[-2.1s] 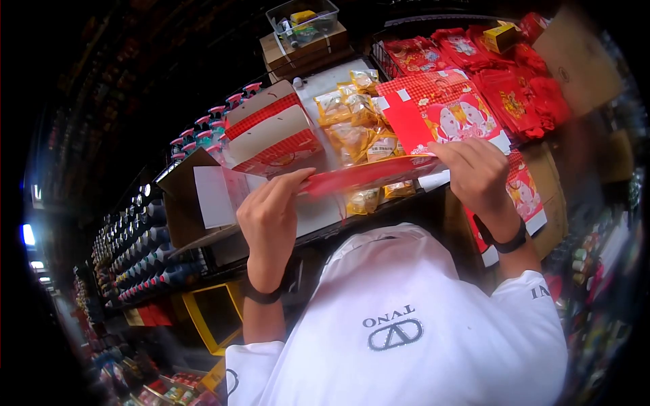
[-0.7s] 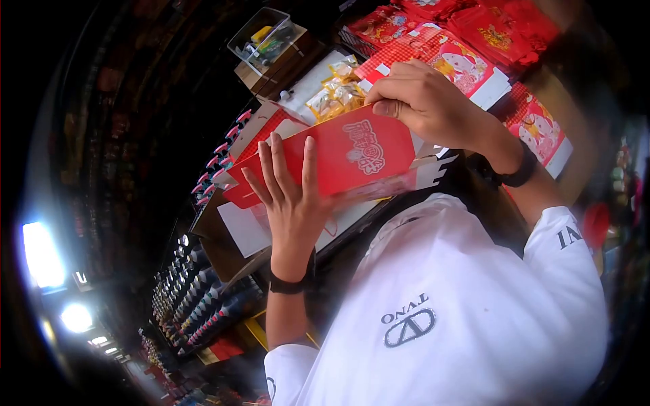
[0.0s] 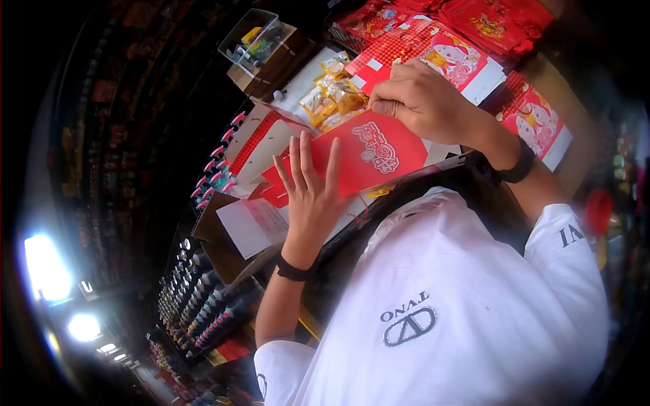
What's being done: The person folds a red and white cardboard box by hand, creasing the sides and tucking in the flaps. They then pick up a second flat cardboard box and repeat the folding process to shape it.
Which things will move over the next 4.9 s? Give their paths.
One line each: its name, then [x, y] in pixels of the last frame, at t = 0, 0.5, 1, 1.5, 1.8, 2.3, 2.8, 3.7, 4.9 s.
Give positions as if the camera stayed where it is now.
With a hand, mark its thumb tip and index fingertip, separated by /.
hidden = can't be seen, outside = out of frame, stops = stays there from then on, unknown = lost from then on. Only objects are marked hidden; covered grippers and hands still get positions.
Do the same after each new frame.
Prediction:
red and white cardboard gift box: [345, 158] [362, 172] [367, 182] [340, 187] [336, 190] [345, 185] [341, 186] [356, 194] [366, 149]
left hand: [356, 189]/[336, 140] [364, 211]/[350, 149] [366, 222]/[351, 167] [358, 210]/[356, 186] [356, 211]/[356, 186] [309, 225]/[312, 208] [299, 229]/[303, 212] [367, 251]/[343, 176] [340, 217]/[342, 206]
right hand: [378, 107]/[381, 103] [382, 141]/[373, 112] [398, 188]/[379, 182] [387, 186]/[372, 178] [384, 193]/[365, 185] [401, 167]/[387, 167] [421, 146]/[405, 146] [381, 201]/[374, 201] [332, 196]/[327, 197]

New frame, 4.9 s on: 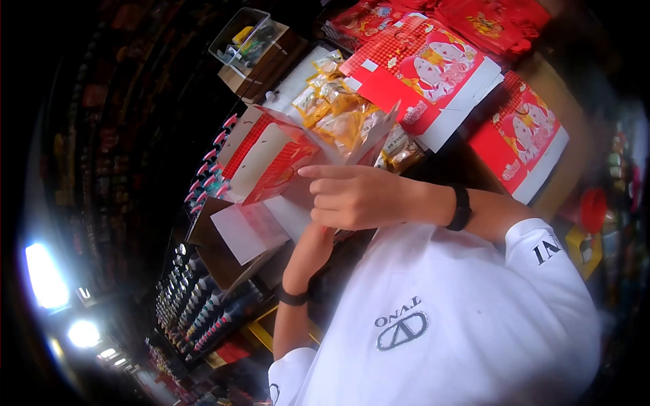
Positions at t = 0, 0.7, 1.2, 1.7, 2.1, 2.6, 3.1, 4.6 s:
red and white cardboard gift box: [364, 157] [292, 212] [281, 207] [284, 207] [291, 236] [297, 236] [304, 224] [265, 188]
left hand: [337, 226]/[338, 214] [248, 280]/[246, 270] [242, 272]/[240, 258] [242, 264]/[235, 242] [255, 251]/[254, 236] [278, 243]/[279, 234] [285, 239]/[286, 231] [352, 203]/[331, 174]
right hand: [330, 210]/[325, 211] [379, 124]/[366, 133] [369, 137]/[350, 125] [344, 166]/[341, 148] [352, 248]/[319, 186] [369, 241]/[349, 234] [380, 216]/[354, 193] [353, 225]/[330, 205]

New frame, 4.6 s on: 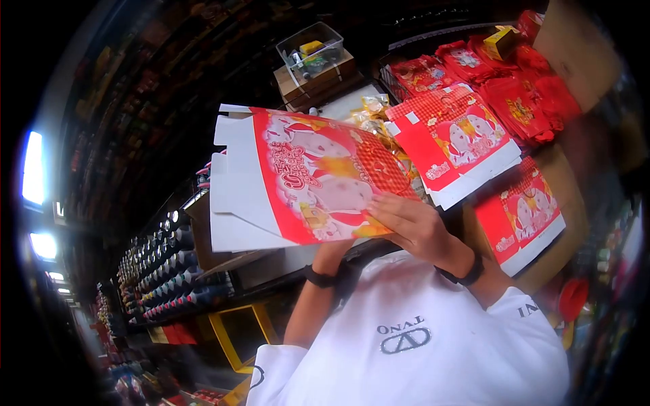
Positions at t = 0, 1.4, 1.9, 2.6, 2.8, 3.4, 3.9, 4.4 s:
red and white cardboard gift box: [310, 181] [349, 126] [369, 148] [371, 163] [368, 171] [361, 222] [299, 212] [264, 211]
left hand: [373, 223]/[362, 193] [310, 192]/[313, 182] [275, 196]/[276, 183] [257, 180]/[268, 170] [256, 181]/[267, 173] [304, 254]/[309, 250] [254, 254]/[242, 229] [236, 255]/[213, 218]
right hand: [379, 234]/[371, 209] [422, 166]/[447, 133] [470, 145]/[462, 143] [484, 142]/[474, 142] [478, 146]/[470, 147] [460, 175]/[459, 162] [383, 179]/[380, 170] [335, 185]/[333, 178]

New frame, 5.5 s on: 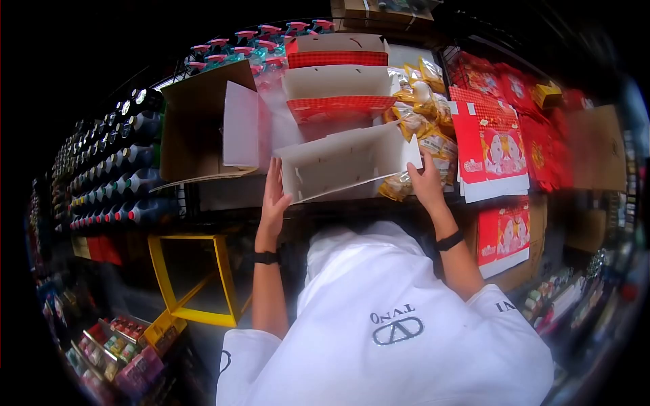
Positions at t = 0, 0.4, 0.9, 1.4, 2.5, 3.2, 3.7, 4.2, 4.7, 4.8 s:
left hand: [292, 194]/[275, 157] [280, 179]/[281, 154] [290, 175]/[294, 155] [292, 184]/[296, 176] [308, 177]/[306, 165] [314, 186]/[302, 166] [314, 185]/[297, 162] [315, 184]/[287, 162] stops
right hand: [407, 162]/[413, 150] [423, 171]/[433, 151] [330, 202]/[322, 187] [333, 198]/[321, 194] [320, 182]/[330, 177] [318, 173]/[333, 169] [318, 171]/[326, 165] [300, 156]/[308, 150] [303, 182]/[306, 151] [305, 182]/[303, 149]

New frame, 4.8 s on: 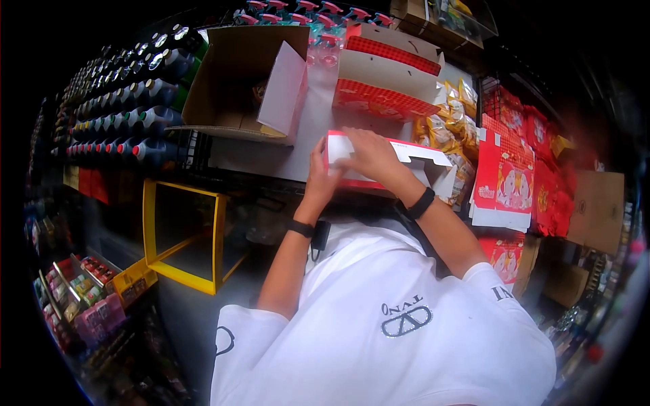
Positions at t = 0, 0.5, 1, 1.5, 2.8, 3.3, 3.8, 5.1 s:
left hand: [345, 164]/[322, 138] [346, 166]/[324, 138] [346, 165]/[325, 137] [346, 165]/[324, 138] [345, 165]/[337, 143] [347, 182]/[346, 168] [349, 183]/[353, 179] [346, 175]/[345, 154]
right hand: [340, 162]/[346, 128] [348, 149]/[343, 124] [348, 147]/[339, 131] [341, 144]/[339, 129] [351, 137]/[345, 131] [362, 141]/[352, 125] [361, 141]/[352, 128] [363, 160]/[364, 152]

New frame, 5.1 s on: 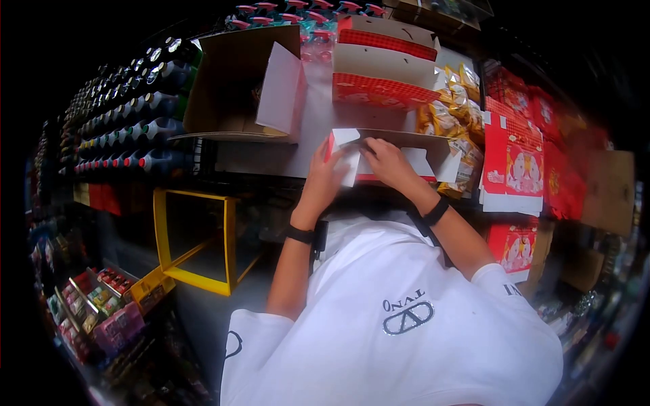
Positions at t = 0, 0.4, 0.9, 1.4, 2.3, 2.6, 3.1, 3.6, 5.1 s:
left hand: [348, 169]/[345, 148] [349, 164]/[328, 132] [335, 151]/[322, 136] [331, 148]/[325, 133] [335, 151]/[337, 142] [344, 151]/[339, 135] [348, 151]/[342, 137] [352, 152]/[347, 137] [339, 146]/[354, 137]
right hand: [364, 153]/[365, 145] [367, 168]/[370, 160] [367, 171]/[370, 161] [370, 186]/[375, 180] [357, 161]/[360, 155] [361, 161]/[362, 155] [362, 163]/[362, 157] [366, 166]/[366, 160] [363, 173]/[360, 166]

